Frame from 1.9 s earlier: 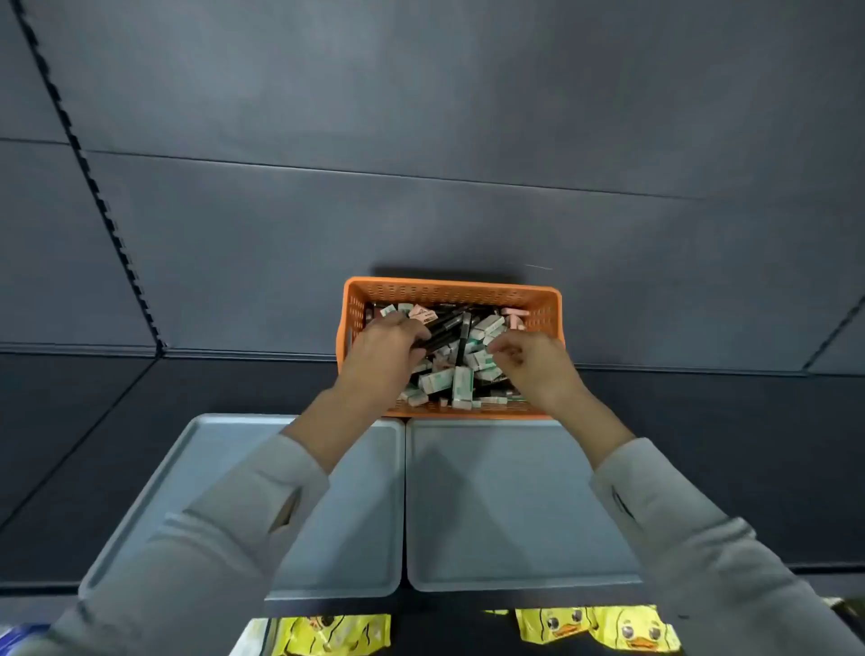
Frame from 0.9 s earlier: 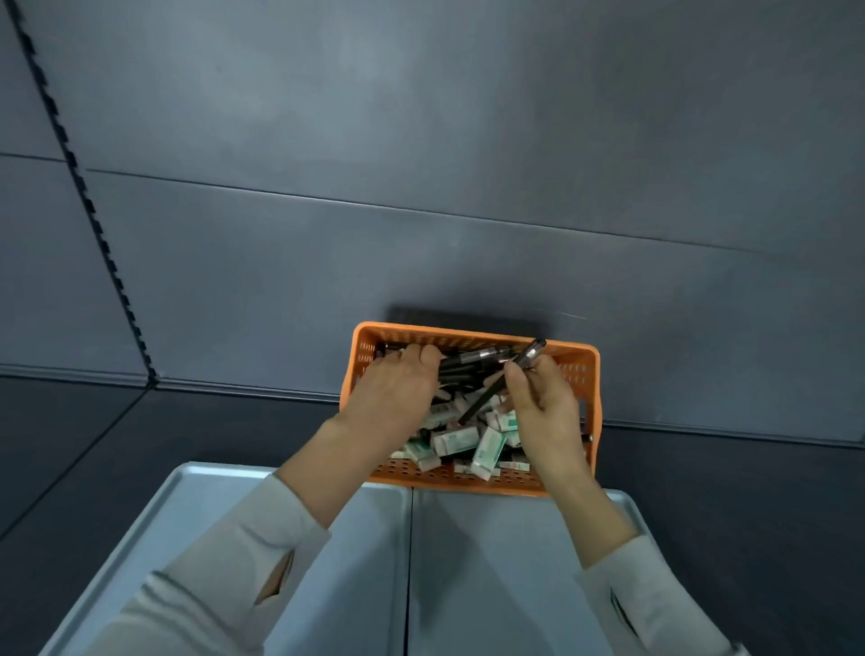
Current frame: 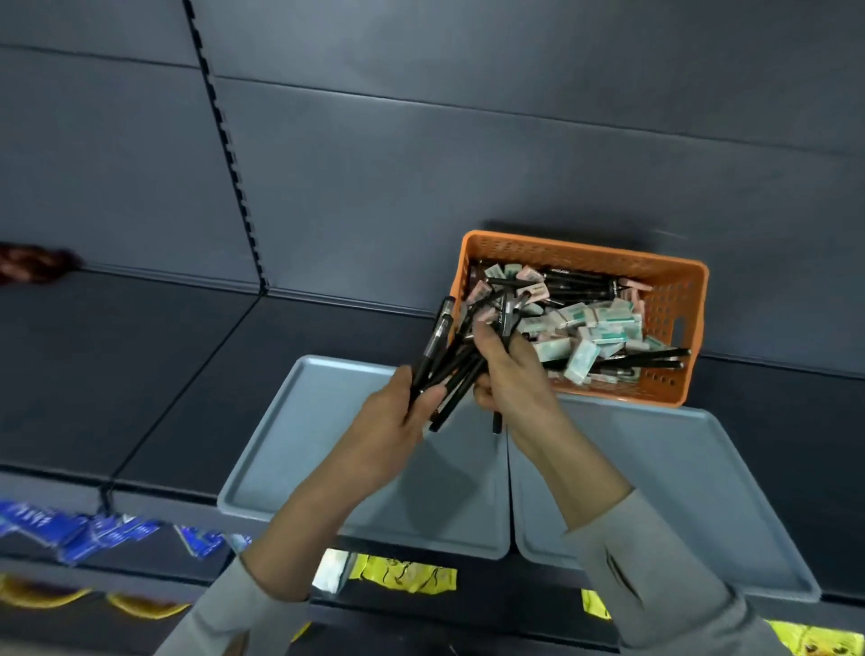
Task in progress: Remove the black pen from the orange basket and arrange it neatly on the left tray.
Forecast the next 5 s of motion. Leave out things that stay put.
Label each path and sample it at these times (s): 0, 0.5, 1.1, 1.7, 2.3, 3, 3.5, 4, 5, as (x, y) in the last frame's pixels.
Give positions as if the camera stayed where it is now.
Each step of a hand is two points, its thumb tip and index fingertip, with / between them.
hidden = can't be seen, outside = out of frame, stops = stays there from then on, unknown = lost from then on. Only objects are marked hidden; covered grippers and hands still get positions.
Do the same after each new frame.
bunch of black pens: (449, 363) (364, 412) (376, 434) (368, 440) (391, 428) (423, 400) stops
black pen: (504, 345) (405, 398) (416, 432) (427, 432) (427, 439) hidden hidden hidden hidden
second bunch of black pens: hidden hidden hidden hidden hidden (499, 309) (470, 308) (462, 304) (444, 411)
black pen: hidden hidden hidden hidden hidden (630, 354) (634, 347) (709, 329) (592, 436)
left hand: (440, 386)/(431, 400) (352, 424)/(328, 425) (384, 415)/(367, 410) (399, 393)/(409, 370) (415, 439)/(401, 409) (507, 343)/(510, 332) (503, 305)/(519, 273) (497, 304)/(508, 279) (465, 418)/(447, 437)
right hand: (475, 323)/(479, 347) (389, 390)/(404, 394) (415, 434)/(412, 408) (436, 435)/(428, 405) (451, 438)/(430, 406) (659, 386)/(646, 370) (649, 371)/(641, 358) (666, 328)/(686, 331) (571, 440)/(569, 435)

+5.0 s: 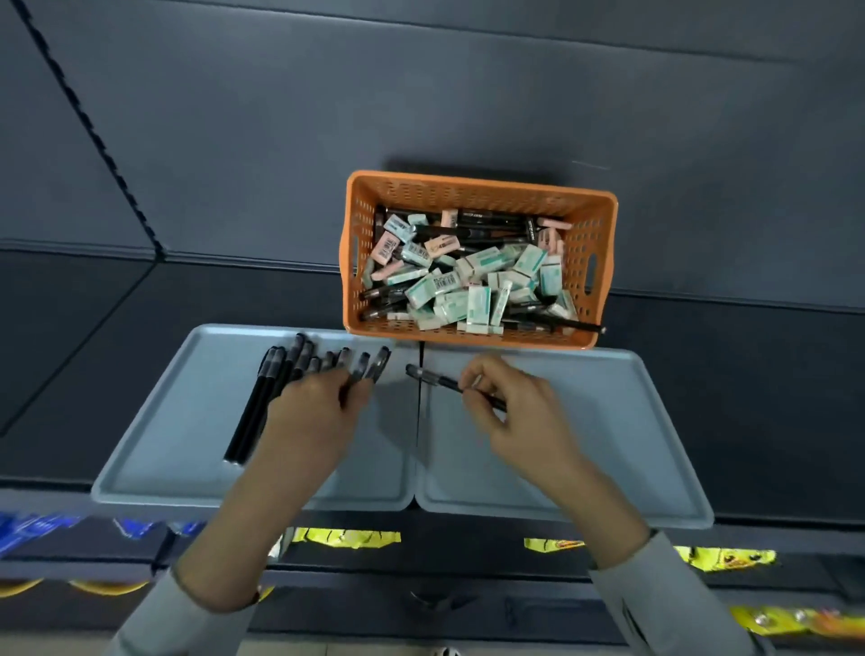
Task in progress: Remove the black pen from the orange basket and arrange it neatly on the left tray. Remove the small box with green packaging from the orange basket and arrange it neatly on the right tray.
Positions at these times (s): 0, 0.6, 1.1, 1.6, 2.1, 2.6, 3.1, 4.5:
bunch of black pens: (262, 399) (246, 390) (305, 396) (346, 385) (366, 365) (339, 392) stops
second bunch of black pens: (345, 372) (338, 397) (371, 395) (392, 401) (403, 400) (409, 437) stops
black pen: (456, 387) (354, 399) (386, 400) (408, 400) (415, 425) (415, 425) hidden hidden
handful of small green boxes: hidden hidden hidden hidden (461, 300) (482, 287) (497, 266) (470, 260)
left hand: (361, 377)/(345, 399) (335, 397)/(330, 369) (392, 406)/(376, 384) (405, 465)/(393, 382) (399, 403)/(390, 377) (478, 310)/(468, 272) (474, 285)/(472, 246) (450, 227)/(494, 239)
right hand: (469, 391)/(465, 386) (386, 412)/(394, 394) (421, 424)/(408, 385) (442, 420)/(419, 386) (467, 384)/(441, 355) (514, 303)/(511, 286) (507, 283)/(515, 237) (479, 275)/(475, 205)

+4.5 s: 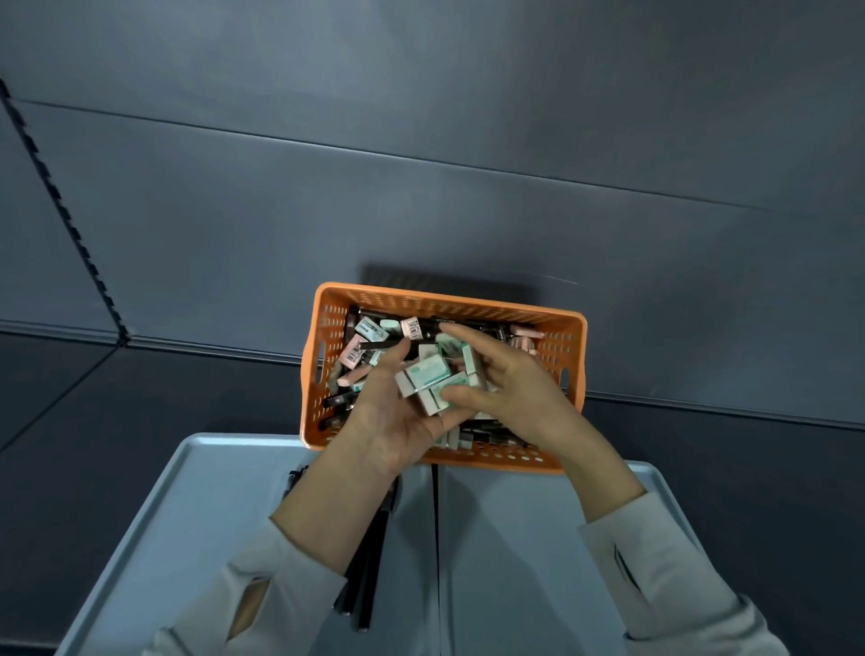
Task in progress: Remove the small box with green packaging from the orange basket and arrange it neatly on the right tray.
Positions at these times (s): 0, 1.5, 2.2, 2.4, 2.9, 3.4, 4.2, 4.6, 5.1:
handful of small green boxes: (437, 376) (368, 506) (370, 529) (380, 531) (421, 540) (458, 545) (451, 548) (411, 527) (396, 522)
small green box: hidden (478, 524) (466, 509) (465, 482) (481, 503) stops
small green box: hidden hidden hidden hidden (531, 519) (559, 536) (590, 516) (607, 505) (607, 505)
small green box: hidden hidden hidden hidden hidden hidden (522, 520) (492, 544) (479, 536)
left hand: (417, 341)/(463, 354) (400, 481)/(406, 463) (399, 506)/(399, 490) (407, 509)/(406, 491) (448, 520)/(445, 506) (485, 518)/(489, 516) (482, 533)/(471, 515) (416, 522)/(419, 496) (405, 513)/(403, 487)
right hand: (445, 394)/(443, 321) (498, 521)/(502, 505) (484, 531)/(471, 525) (486, 519)/(475, 502) (544, 509)/(546, 502) (552, 545)/(546, 525) (534, 499)/(536, 496) (492, 525)/(481, 502) (489, 540)/(474, 513)

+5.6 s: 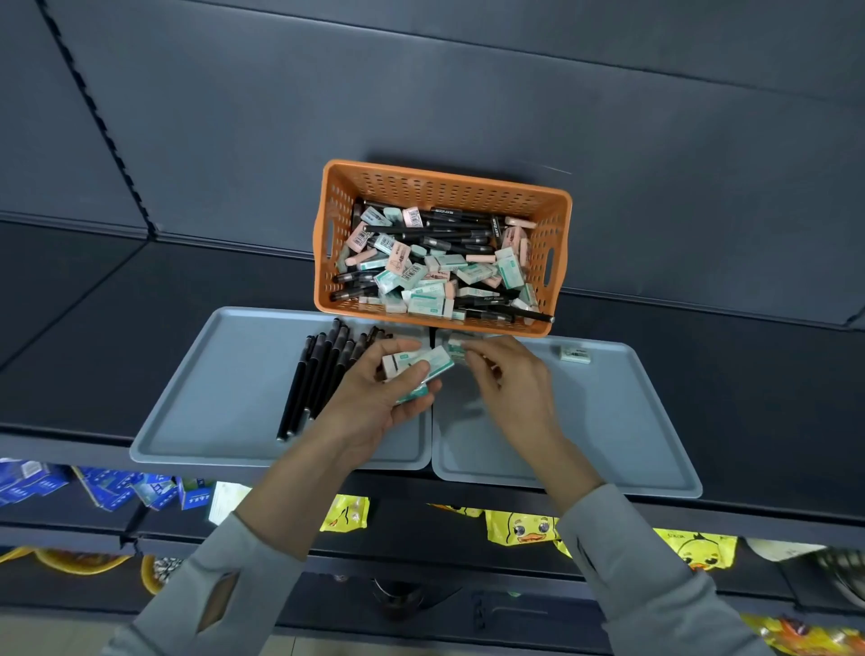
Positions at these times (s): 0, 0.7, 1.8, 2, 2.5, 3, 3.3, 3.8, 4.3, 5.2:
small green box: hidden (478, 404) (464, 375) stops
small green box: hidden hidden (503, 389) (476, 415) (470, 397) stops
small green box: hidden hidden hidden hidden hidden (495, 375) (468, 417) (477, 414) stops
small green box: hidden hidden hidden hidden hidden (412, 368) (413, 367) (444, 381) (492, 435) (476, 440)
left hand: (427, 364)/(423, 346) (416, 358)/(419, 349) (416, 372)/(417, 341) (427, 365)/(420, 343) (418, 367)/(424, 347) (412, 362)/(428, 351) (410, 361)/(422, 358) (440, 382)/(443, 369) (429, 412)/(437, 398) (449, 420)/(435, 380)
right hand: (473, 358)/(463, 348) (463, 417)/(477, 392) (513, 371)/(495, 370) (471, 409)/(470, 382) (472, 408)/(461, 397) (503, 375)/(501, 359) (460, 435)/(461, 407) (466, 377)/(462, 372) (485, 423)/(483, 402) (470, 390)/(462, 356)

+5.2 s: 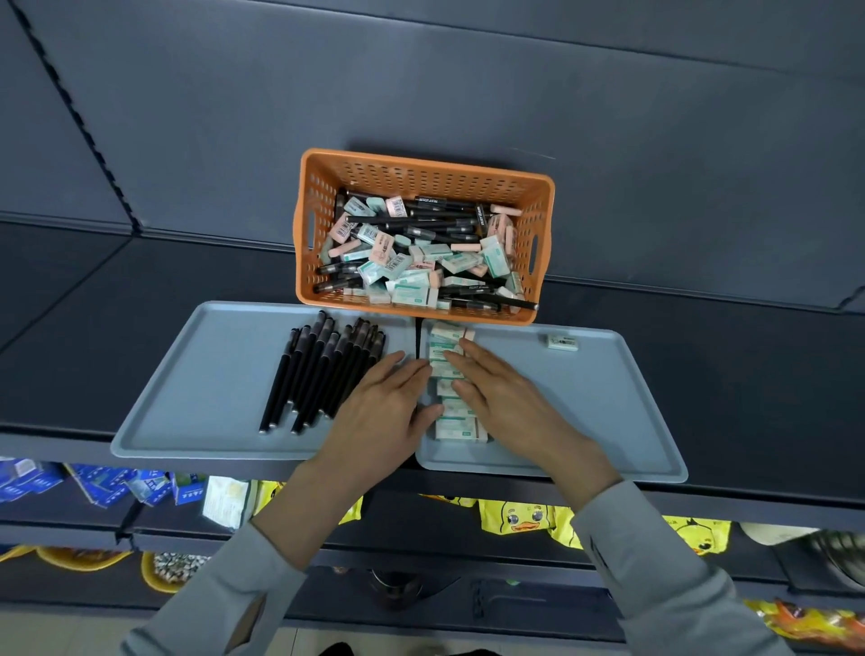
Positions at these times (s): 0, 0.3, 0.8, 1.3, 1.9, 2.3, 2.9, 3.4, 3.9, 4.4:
handful of green and pink boxes: hidden hidden hidden (423, 270) (426, 268) (433, 262) (436, 250) (409, 244) (414, 242) (425, 255)
small green box: hidden hidden hidden hidden hidden hidden (463, 247) (456, 214) (445, 210) (483, 232)
left hand: (434, 410)/(420, 371) (467, 421)/(440, 369) (463, 415)/(440, 370) (424, 301)/(407, 244) (428, 289)/(424, 240) (435, 282)/(424, 237) (437, 261)/(433, 240) (412, 209)/(420, 226) (426, 214)/(429, 222) (444, 238)/(441, 240)
right hand: (455, 380)/(448, 346) (467, 366)/(464, 331) (467, 345)/(454, 334) (451, 281)/(446, 248) (452, 263)/(446, 241) (457, 263)/(450, 241) (460, 256)/(455, 236) (466, 206)/(466, 197) (450, 209)/(445, 184) (495, 234)/(486, 214)

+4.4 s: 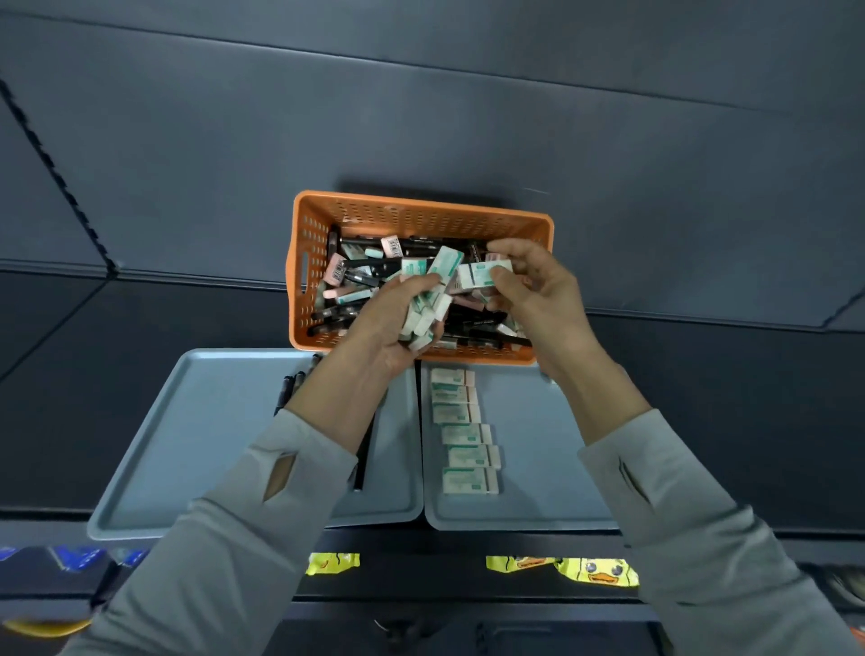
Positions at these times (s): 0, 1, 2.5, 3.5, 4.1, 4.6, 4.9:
handful of green and pink boxes: (426, 298) (420, 418) (429, 406) (447, 415) (487, 421) (519, 430) (494, 442)
small green box: (485, 273) (493, 382) (500, 380) stops
small green box: hidden hidden (532, 415) hidden (513, 398) stops
small pink box: hidden hidden (456, 386) (500, 394) (588, 417) (609, 372) (609, 376)
small green box: hidden hidden (421, 366) (454, 377) (494, 382) (529, 392) (524, 390)
left hand: (445, 280)/(442, 281) (433, 400)/(429, 397) (450, 396)/(443, 382) (473, 401)/(462, 387) (511, 406)/(508, 399) (543, 418)/(537, 406) (522, 416)/(518, 399)
right hand: (498, 276)/(488, 256) (519, 399)/(497, 381) (532, 425)/(520, 405) (510, 387)/(505, 379) (575, 422)/(570, 411) (600, 371)/(588, 364) (545, 392)/(542, 377)

